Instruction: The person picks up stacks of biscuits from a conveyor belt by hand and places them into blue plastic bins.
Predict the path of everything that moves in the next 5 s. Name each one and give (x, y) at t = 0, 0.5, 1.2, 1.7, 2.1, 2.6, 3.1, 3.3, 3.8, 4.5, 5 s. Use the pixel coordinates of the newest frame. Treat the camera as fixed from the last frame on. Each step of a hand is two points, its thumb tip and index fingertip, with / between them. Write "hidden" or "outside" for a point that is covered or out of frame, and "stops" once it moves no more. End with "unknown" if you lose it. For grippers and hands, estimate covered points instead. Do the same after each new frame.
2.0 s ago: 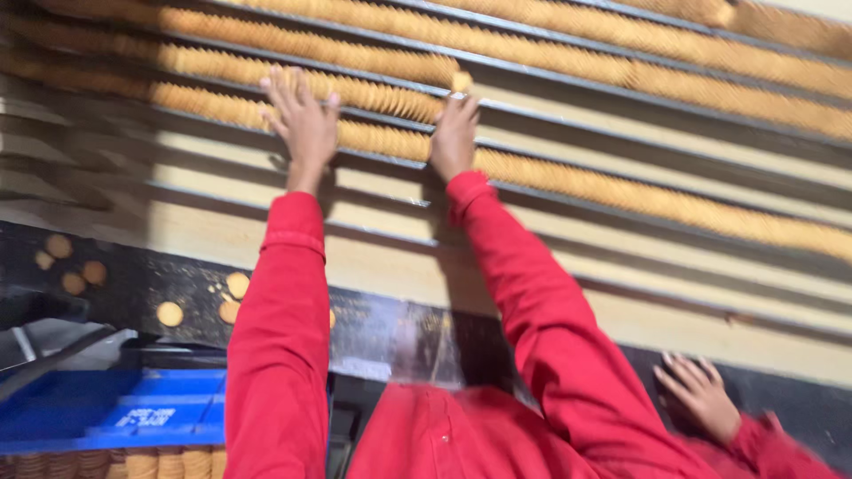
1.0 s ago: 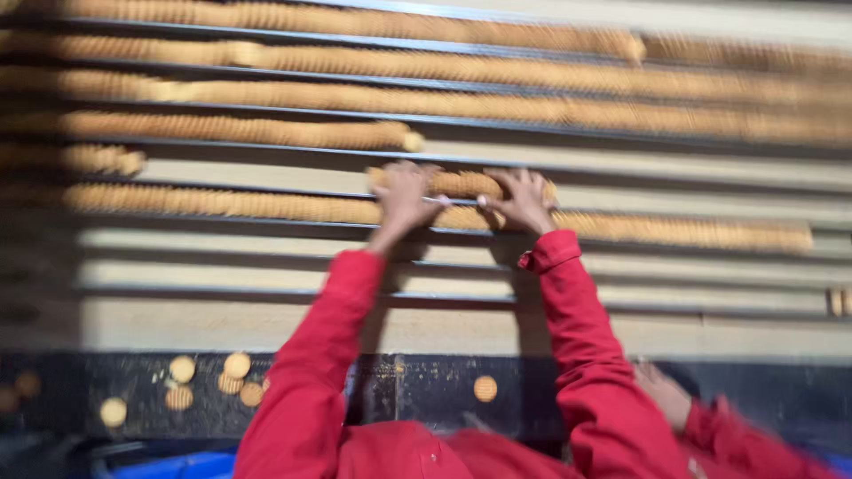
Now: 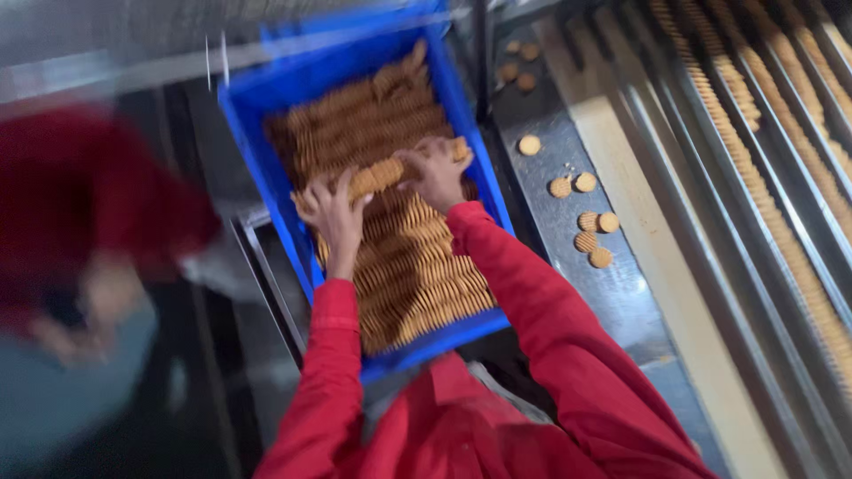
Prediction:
stack of round biscuits: (381, 174) (448, 258) hidden hidden hidden hidden hidden hidden hidden hidden hidden
left hand: (370, 200)/(350, 173) (417, 246)/(415, 224) outside outside outside outside outside outside outside outside outside
right hand: (404, 189)/(404, 160) (518, 226)/(518, 209) outside outside outside outside outside outside outside outside outside

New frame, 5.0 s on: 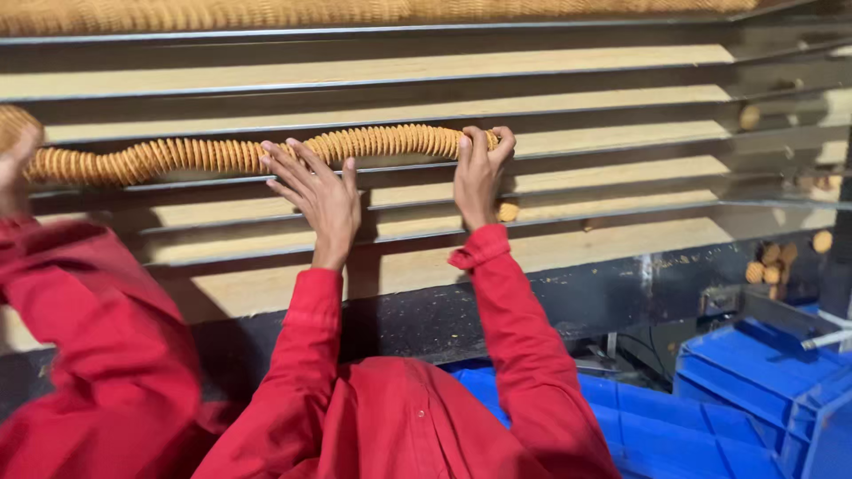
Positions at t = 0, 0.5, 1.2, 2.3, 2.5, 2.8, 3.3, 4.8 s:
stack of round biscuits: (393, 140) (394, 148) outside hidden hidden hidden hidden hidden
stack of round biscuits: hidden hidden hidden (309, 155) (309, 155) (261, 140) (209, 153) outside
left hand: (350, 156)/(287, 140) (371, 165)/(356, 144) (504, 388)/(533, 375) (381, 349)/(402, 334) (352, 285)/(357, 254) (259, 164)/(196, 136) (212, 148)/(198, 120) (578, 426)/(608, 442)
right hand: (465, 139)/(467, 134) (451, 163)/(452, 139) (540, 429)/(583, 430) (456, 363)/(450, 348) (462, 213)/(464, 191) (379, 128)/(395, 118) (332, 157)/(334, 125) outside

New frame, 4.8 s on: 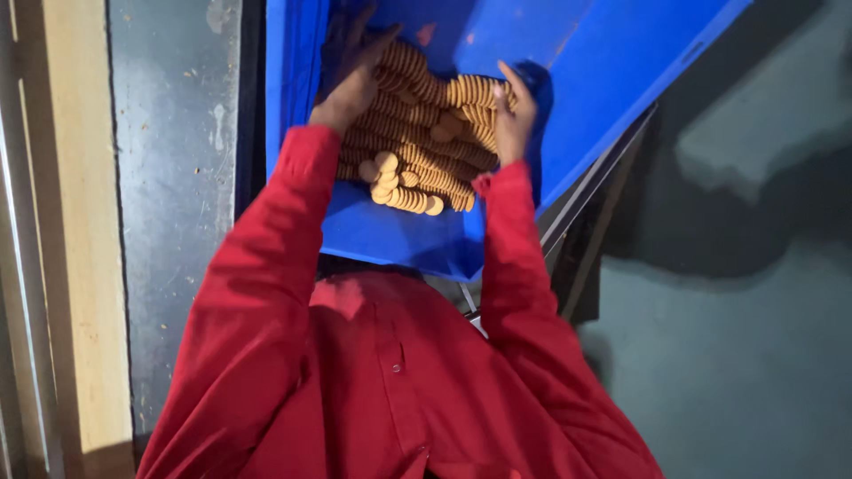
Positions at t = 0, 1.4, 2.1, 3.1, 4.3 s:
handful of loose biscuits: (402, 194) (369, 202) (77, 241) stops
stack of round biscuits: hidden hidden outside outside (394, 49)
left hand: (374, 58)/(400, 23) (320, 236)/(309, 213) outside outside (306, 118)/(329, 79)
right hand: (494, 85)/(503, 66) (357, 230)/(359, 193) outside outside (486, 78)/(494, 43)

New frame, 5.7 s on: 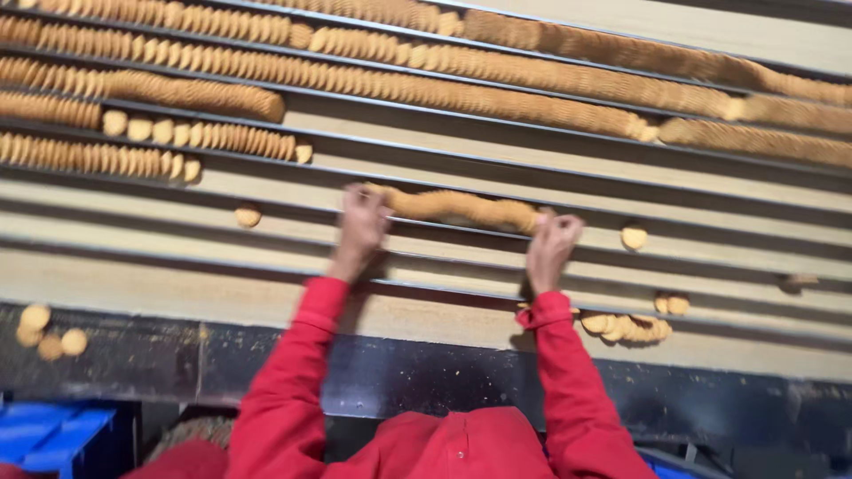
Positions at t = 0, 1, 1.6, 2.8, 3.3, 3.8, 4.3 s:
stack of round biscuits: (455, 208) (645, 348) outside hidden hidden hidden hidden
stack of round biscuits: hidden hidden hidden (335, 108) (335, 108) (334, 118) (244, 105)
left hand: (389, 208)/(384, 192) (562, 321)/(582, 293) outside (484, 319)/(499, 305) (459, 276)/(472, 261) (417, 257)/(423, 241) (236, 100)/(195, 95)
right hand: (536, 217)/(537, 209) (632, 370)/(670, 353) outside (510, 343)/(512, 305) (516, 298)/(526, 266) (421, 146)/(427, 123) (330, 143)/(325, 113)

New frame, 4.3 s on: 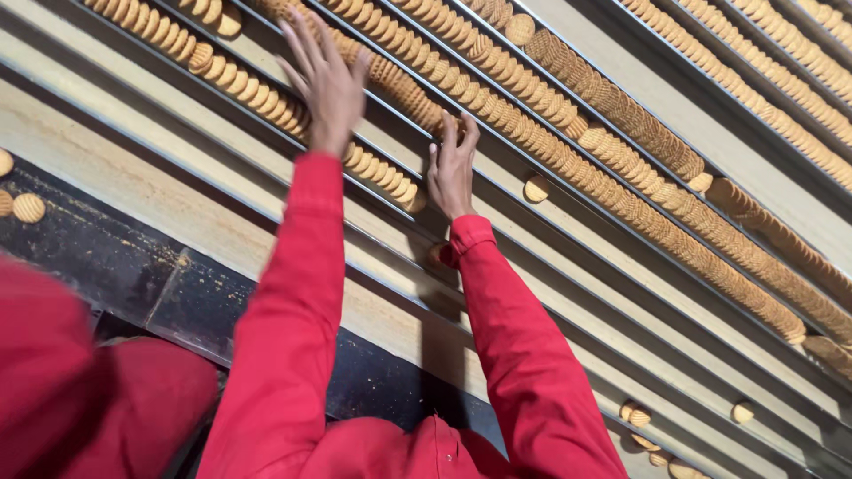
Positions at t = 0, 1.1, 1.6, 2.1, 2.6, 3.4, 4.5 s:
stack of round biscuits: (383, 75) (627, 281) outside outside outside hidden hidden
stack of round biscuits: hidden hidden hidden hidden (552, 368) (458, 232) (531, 266)
left hand: (364, 55)/(319, 24) (548, 253)/(568, 218) outside outside outside (409, 242)/(396, 208) (467, 256)/(475, 222)
right hand: (437, 147)/(450, 116) (573, 282)/(615, 261) outside outside outside (514, 260)/(521, 247) (528, 297)/(549, 277)

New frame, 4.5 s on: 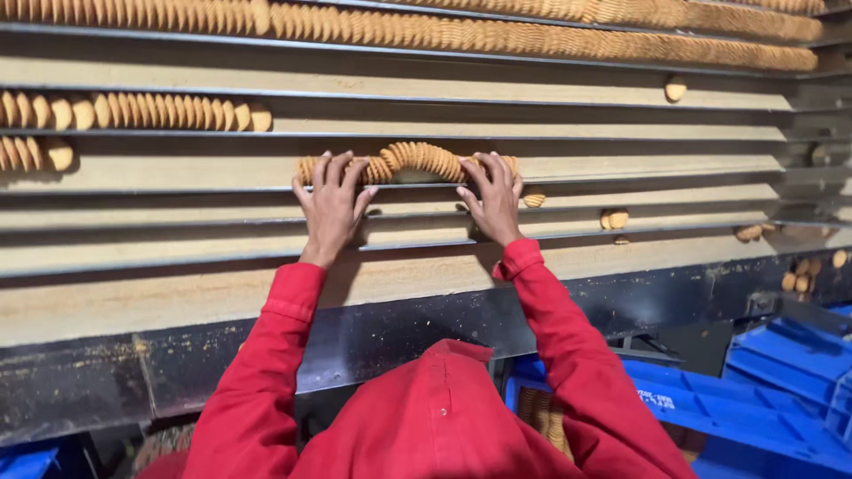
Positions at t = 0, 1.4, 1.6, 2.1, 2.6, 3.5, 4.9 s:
stack of round biscuits: (409, 157) (721, 459) (722, 456) (721, 437) outside stops
stack of round biscuits: hidden hidden hidden hidden (374, 127) (140, 112) outside
left hand: (377, 187)/(362, 153) (701, 413)/(728, 408) (711, 410)/(733, 405) (591, 449)/(609, 437) (431, 306)/(433, 274) (132, 79)/(62, 75) (642, 398)/(677, 387)
right hand: (452, 187)/(459, 158) (699, 471)/outside (700, 469)/outside outside (500, 345)/(506, 306) (299, 123)/(290, 99) (664, 446)/(706, 446)

